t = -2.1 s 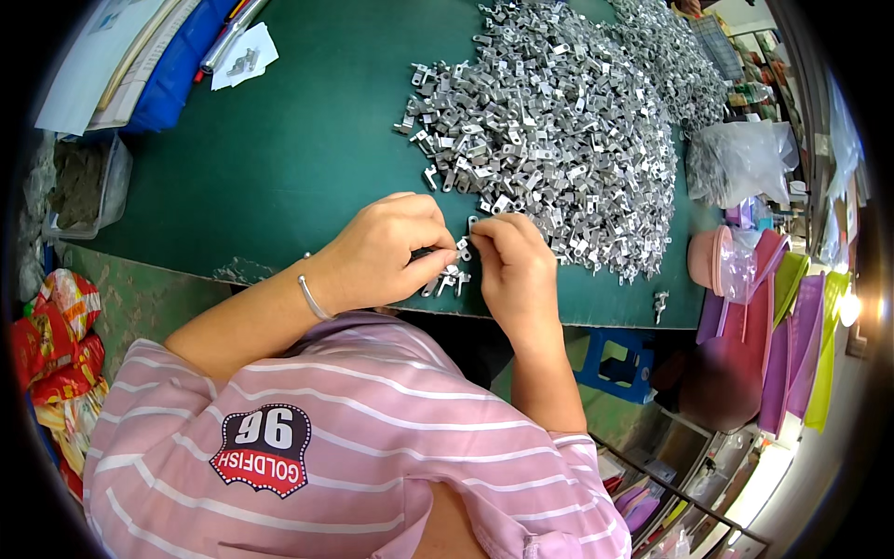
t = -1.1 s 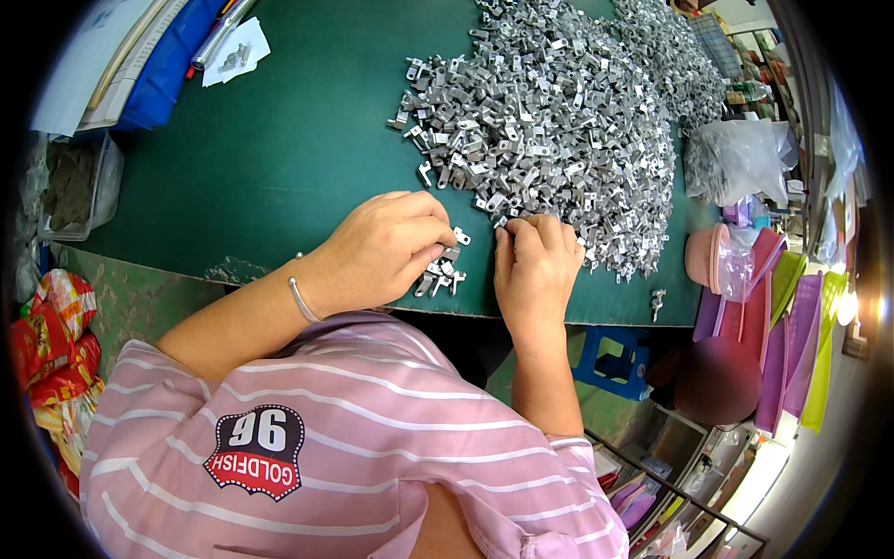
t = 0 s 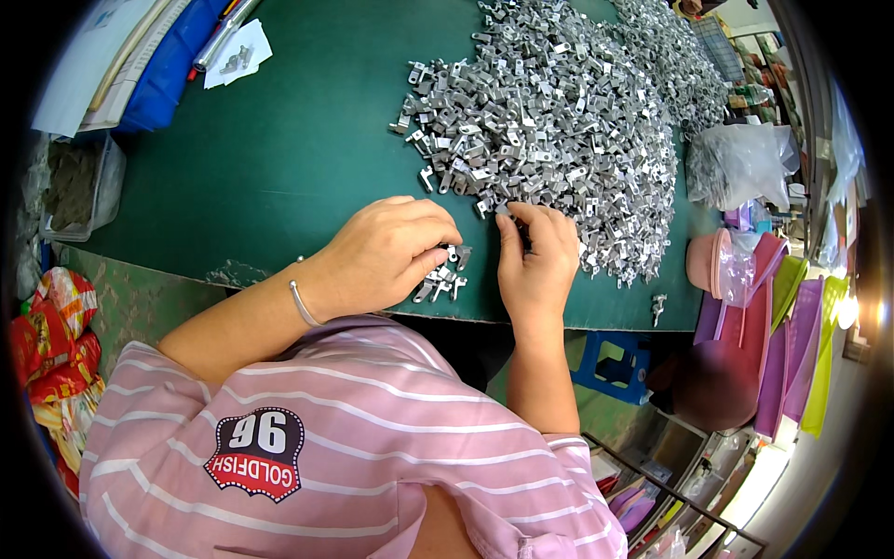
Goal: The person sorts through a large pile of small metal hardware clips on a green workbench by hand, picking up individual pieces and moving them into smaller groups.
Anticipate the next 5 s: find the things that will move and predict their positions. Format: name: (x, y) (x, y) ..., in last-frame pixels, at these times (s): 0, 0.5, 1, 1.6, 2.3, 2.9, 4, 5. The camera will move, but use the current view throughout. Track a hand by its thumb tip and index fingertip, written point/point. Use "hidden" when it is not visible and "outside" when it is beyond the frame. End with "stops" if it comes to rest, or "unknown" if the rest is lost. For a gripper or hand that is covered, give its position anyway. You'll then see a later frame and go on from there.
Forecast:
silver metal clip: (503, 208) (494, 244) hidden hidden hidden hidden hidden hidden
silver metal clip: hidden hidden (501, 219) (490, 220) (496, 242) hidden hidden hidden
silver metal clip: hidden (482, 207) (482, 207) (482, 207) (482, 207) (484, 220) (484, 280) (484, 280)
left hand: (441, 254)/(450, 243) (445, 266)/(455, 236) (439, 272)/(448, 254) (438, 279)/(445, 257) (439, 275)/(451, 247) (439, 279)/(454, 247) (428, 270)/(447, 244) (431, 271)/(448, 244)
right hand: (505, 217)/(516, 210) (515, 244)/(503, 233) (508, 230)/(515, 226) (492, 228)/(496, 222) (517, 240)/(508, 232) (496, 232)/(498, 230) (532, 287)/(538, 283) (508, 270)/(519, 262)

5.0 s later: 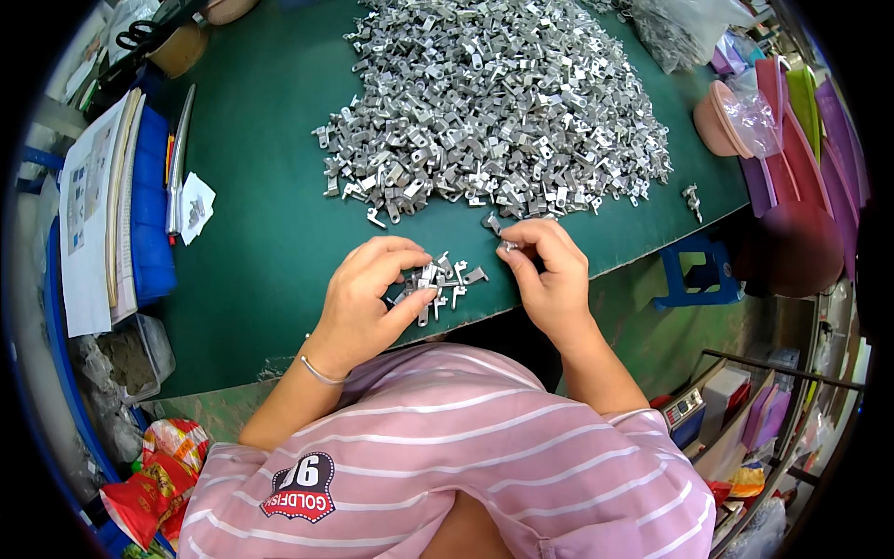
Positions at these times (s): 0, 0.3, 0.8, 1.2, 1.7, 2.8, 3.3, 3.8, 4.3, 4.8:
silver metal clip: (510, 246) (507, 255) (505, 271) (503, 283) (503, 283) (503, 283) (503, 283) (503, 283) (503, 283) hidden
silver metal clip: (492, 222) (492, 222) (489, 224) (475, 259) (475, 259) hidden hidden hidden hidden hidden
silver metal clip: hidden hidden hidden (507, 212) (507, 233) (490, 244) (488, 260) hidden hidden hidden
silver metal clip: hidden hidden hidden hidden hidden hidden (506, 213) (501, 245) (492, 262) hidden
left hand: (427, 292)/(426, 263) (424, 292)/(425, 263) (425, 292)/(425, 263) (424, 293)/(423, 264) (424, 295)/(422, 265) (425, 295)/(424, 265) (425, 294)/(424, 264) (426, 293)/(424, 263) (426, 293)/(426, 263) (472, 370)/(492, 378)
right hand: (505, 253)/(509, 240) (518, 261)/(526, 237) (500, 236)/(507, 230) (519, 225)/(525, 218) (519, 247)/(526, 238) (508, 247)/(512, 245) (512, 220)/(517, 216) (512, 255)/(517, 250) (526, 227)/(530, 223) (463, 275)/(457, 240)

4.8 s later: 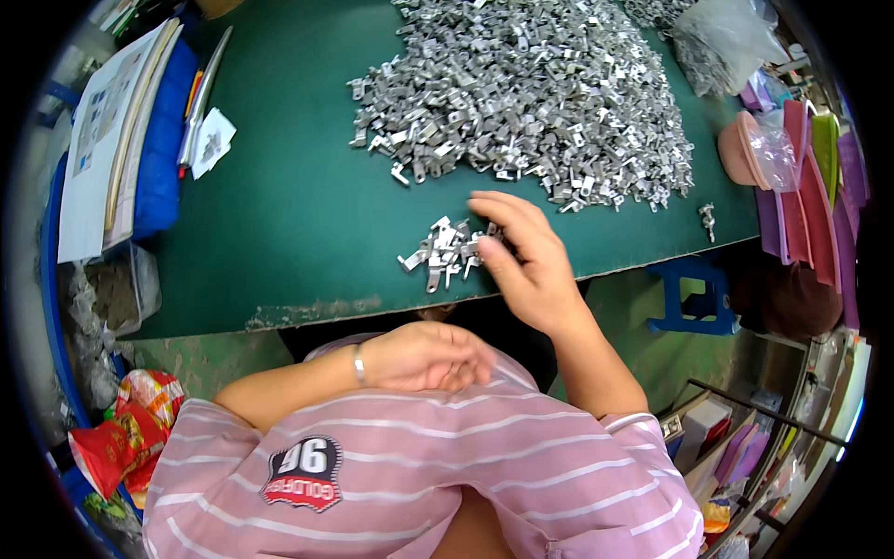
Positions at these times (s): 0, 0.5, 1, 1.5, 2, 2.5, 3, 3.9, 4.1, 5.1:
small batch of metal clips: (450, 250) (414, 311) (411, 315) hidden hidden hidden hidden hidden hidden hidden
loose cluster of metal clips: hidden hidden hidden (446, 168) (438, 218) (466, 207) stops
handful of metal clips: hidden hidden hidden hidden hidden (419, 232) (421, 260) (437, 261) (438, 262) (414, 263)
handful of metal clips: hidden hidden hidden hidden hidden (492, 227) (491, 235) (486, 251) (487, 256) (529, 233)
left hand: (472, 348)/(491, 360) (415, 287)/(456, 290) (406, 263)/(435, 265) (472, 304)/(466, 298) (386, 253)/(382, 242) (410, 238)/(413, 221) (418, 272)/(414, 215) (428, 280)/(425, 224) (428, 285)/(427, 232) (422, 261)/(431, 251)
right hand: (480, 245)/(479, 209) (421, 357)/(407, 350) (459, 270)/(453, 260) (462, 211)/(450, 181) (465, 258)/(439, 236) (496, 239)/(500, 219) (503, 241)/(502, 225) (502, 255)/(497, 239) (511, 259)/(502, 243) (522, 245)/(514, 219)

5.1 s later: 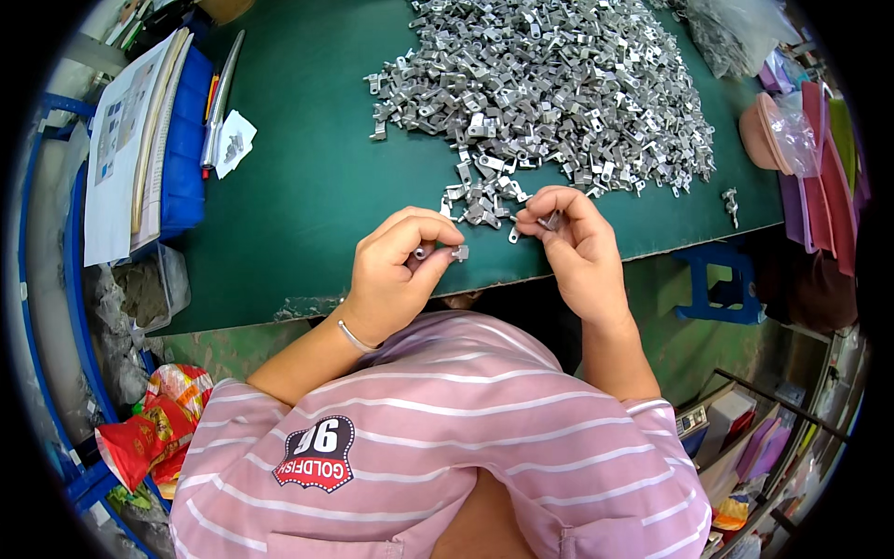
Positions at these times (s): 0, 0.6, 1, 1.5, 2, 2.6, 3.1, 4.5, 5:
handful of metal clips: (436, 253) (419, 252) (420, 251) (397, 230) hidden hidden (465, 194) hidden (430, 202)
handful of metal clips: (549, 221) (526, 238) (532, 239) (566, 232) (545, 233) (575, 243) (516, 211) (531, 237) (522, 229)
left hand: (444, 251)/(452, 240) (443, 248)/(436, 238) (442, 249)/(435, 239) (412, 231)/(410, 222) (467, 217)/(481, 201) (462, 222)/(472, 206) (449, 182)/(460, 173) (472, 225)/(474, 213) (438, 170)/(440, 191)
right hand: (543, 233)/(533, 207) (521, 248)/(530, 206) (533, 248)/(545, 201) (573, 223)/(568, 200) (537, 229)/(531, 220) (583, 219)/(567, 219) (526, 203)/(516, 214) (507, 238)/(517, 224) (492, 217)/(498, 206)

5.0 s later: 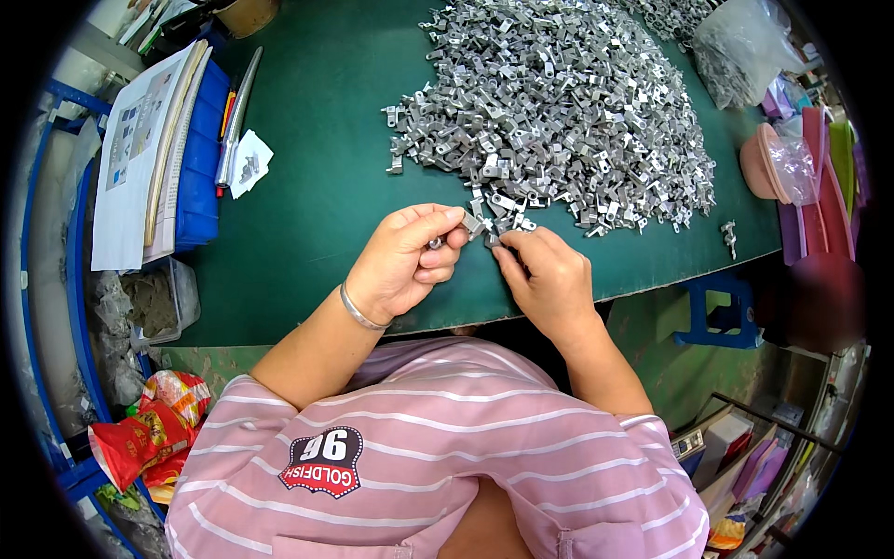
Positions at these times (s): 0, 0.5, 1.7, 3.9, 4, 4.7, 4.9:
handful of metal clips: (444, 238) (412, 221) (434, 219) (435, 211) (435, 211) (447, 236) (422, 245)
handful of metal clips: (529, 265) (521, 257) (507, 238) (559, 259) (560, 256) (535, 263) (528, 249)
left hand: (454, 207)/(454, 228) (413, 177)/(427, 196) (449, 185)/(445, 204) (471, 218)/(477, 207) (471, 217)/(477, 206) (460, 243)/(451, 231) (463, 215)/(464, 226)
right hand: (501, 252)/(508, 242) (501, 259)/(506, 245) (524, 222)/(506, 225) (570, 236)/(554, 225) (574, 235)/(558, 223) (509, 253)/(523, 251) (538, 236)/(530, 245)

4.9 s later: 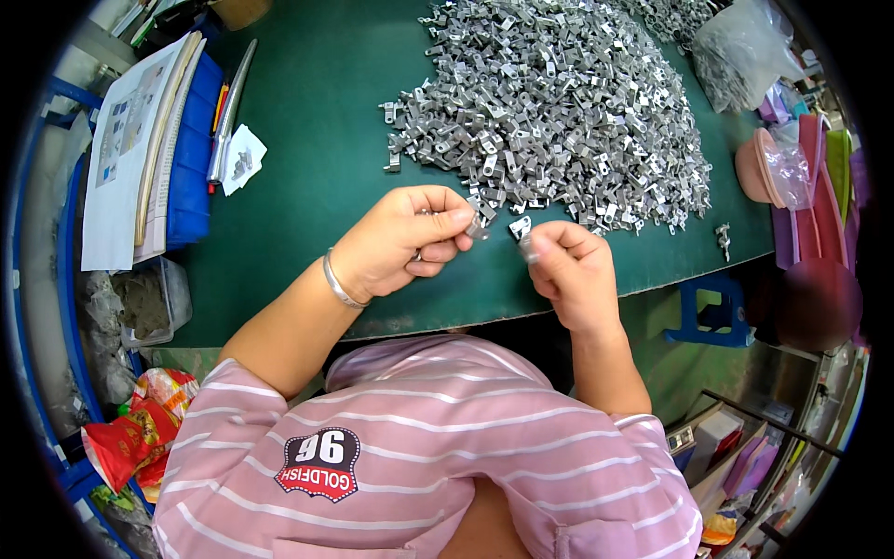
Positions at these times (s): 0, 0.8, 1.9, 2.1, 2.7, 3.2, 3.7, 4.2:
handful of metal clips: (423, 245) (431, 227) (449, 244) (422, 214) hidden hidden (466, 218) (418, 201)
handful of metal clips: (529, 250) (561, 269) (563, 256) (580, 267) (566, 266) (550, 236) (564, 253) (524, 228)
left hand: (466, 215)/(466, 226) (456, 197)/(460, 213) (469, 201)/(481, 218) (439, 168)/(456, 185) (464, 218)/(473, 196) (467, 225)/(475, 205) (483, 227)/(481, 206) (428, 153)/(444, 177)
right hand: (540, 238)/(532, 246) (559, 233)/(546, 241) (575, 214)/(556, 223) (569, 235)/(561, 233) (556, 227)/(541, 238) (515, 223)/(519, 218) (547, 230)/(539, 221) (500, 208)/(511, 194)

